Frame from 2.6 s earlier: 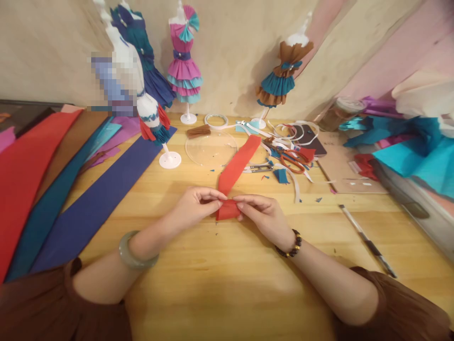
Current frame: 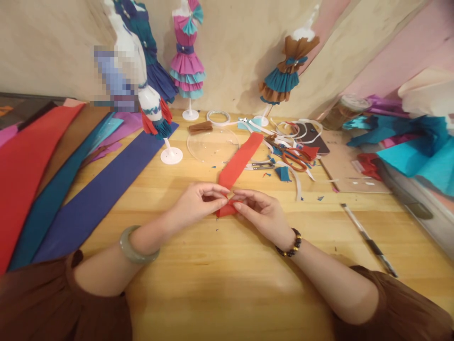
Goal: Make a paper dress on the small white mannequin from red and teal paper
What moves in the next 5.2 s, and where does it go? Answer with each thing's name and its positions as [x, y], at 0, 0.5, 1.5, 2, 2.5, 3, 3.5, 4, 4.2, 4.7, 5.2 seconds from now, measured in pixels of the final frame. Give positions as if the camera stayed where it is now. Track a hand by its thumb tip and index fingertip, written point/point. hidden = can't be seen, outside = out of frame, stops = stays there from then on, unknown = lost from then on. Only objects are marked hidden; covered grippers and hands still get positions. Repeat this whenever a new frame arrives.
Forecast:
left hand: [228, 203]/[231, 196] [229, 197]/[228, 208] [225, 200]/[229, 200] [231, 203]/[232, 199] [227, 201]/[230, 196] [226, 202]/[230, 197] [227, 200]/[229, 198] stops
right hand: [235, 204]/[231, 195] [238, 204]/[235, 194] [238, 202]/[234, 201] [236, 203]/[234, 199] [236, 203]/[233, 198] [237, 202]/[235, 198] [236, 201]/[233, 198] [236, 202]/[233, 198] [237, 202]/[235, 201] [234, 206]/[232, 197] [235, 202]/[234, 205]

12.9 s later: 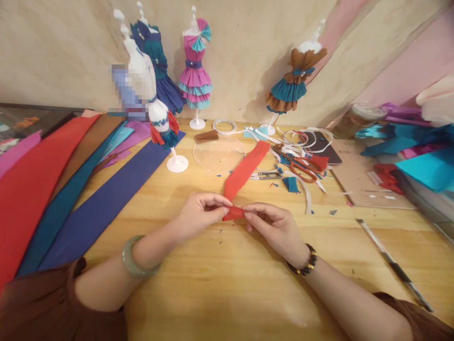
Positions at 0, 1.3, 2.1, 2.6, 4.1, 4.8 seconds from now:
left hand: [228, 212]/[233, 209] [231, 212]/[232, 214] [230, 213]/[241, 207] [234, 214]/[238, 214] [236, 217]/[239, 213] [233, 215]/[238, 213]

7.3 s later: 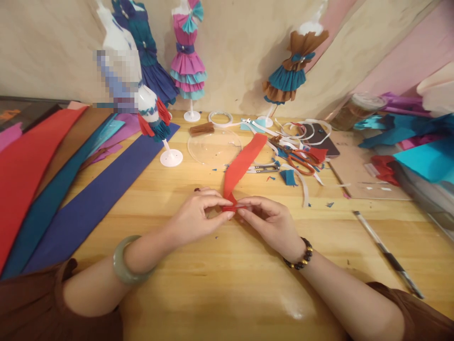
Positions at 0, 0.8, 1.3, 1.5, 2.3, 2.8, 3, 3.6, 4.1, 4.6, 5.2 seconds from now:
left hand: [232, 213]/[236, 210] [225, 207]/[232, 208] [230, 212]/[234, 210] [227, 211]/[233, 210] [230, 210]/[233, 206] [229, 210]/[235, 213] [229, 210]/[234, 214] [228, 212]/[232, 214] [227, 212]/[232, 214] [222, 209]/[228, 207] [222, 208]/[230, 206]
right hand: [239, 212]/[236, 206] [239, 210]/[235, 210] [237, 213]/[234, 209] [237, 212]/[235, 208] [239, 209]/[236, 209] [234, 214]/[231, 209] [235, 212]/[232, 214] [233, 212]/[229, 215] [232, 213]/[226, 215] [235, 211]/[231, 210] [237, 210]/[233, 210]

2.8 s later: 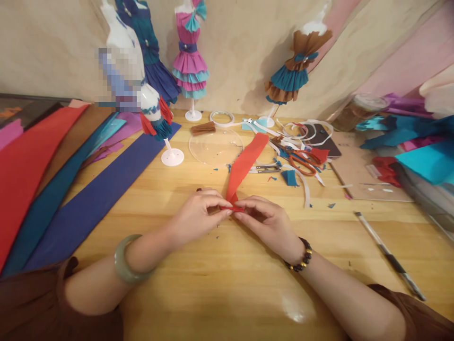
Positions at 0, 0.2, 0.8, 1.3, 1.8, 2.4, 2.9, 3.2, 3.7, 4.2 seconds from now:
left hand: [230, 210]/[237, 213] [231, 210]/[235, 214] [229, 212]/[233, 214] [229, 212]/[233, 214] [223, 209]/[230, 207] [224, 208]/[232, 206] [228, 208]/[234, 209] [228, 210]/[234, 198] stops
right hand: [236, 213]/[233, 209] [236, 212]/[234, 213] [235, 212]/[231, 215] [234, 213]/[228, 214] [236, 211]/[233, 210] [239, 210]/[235, 209] [238, 208]/[236, 210] [238, 210]/[233, 200] [237, 213]/[232, 198] [240, 213]/[233, 196]

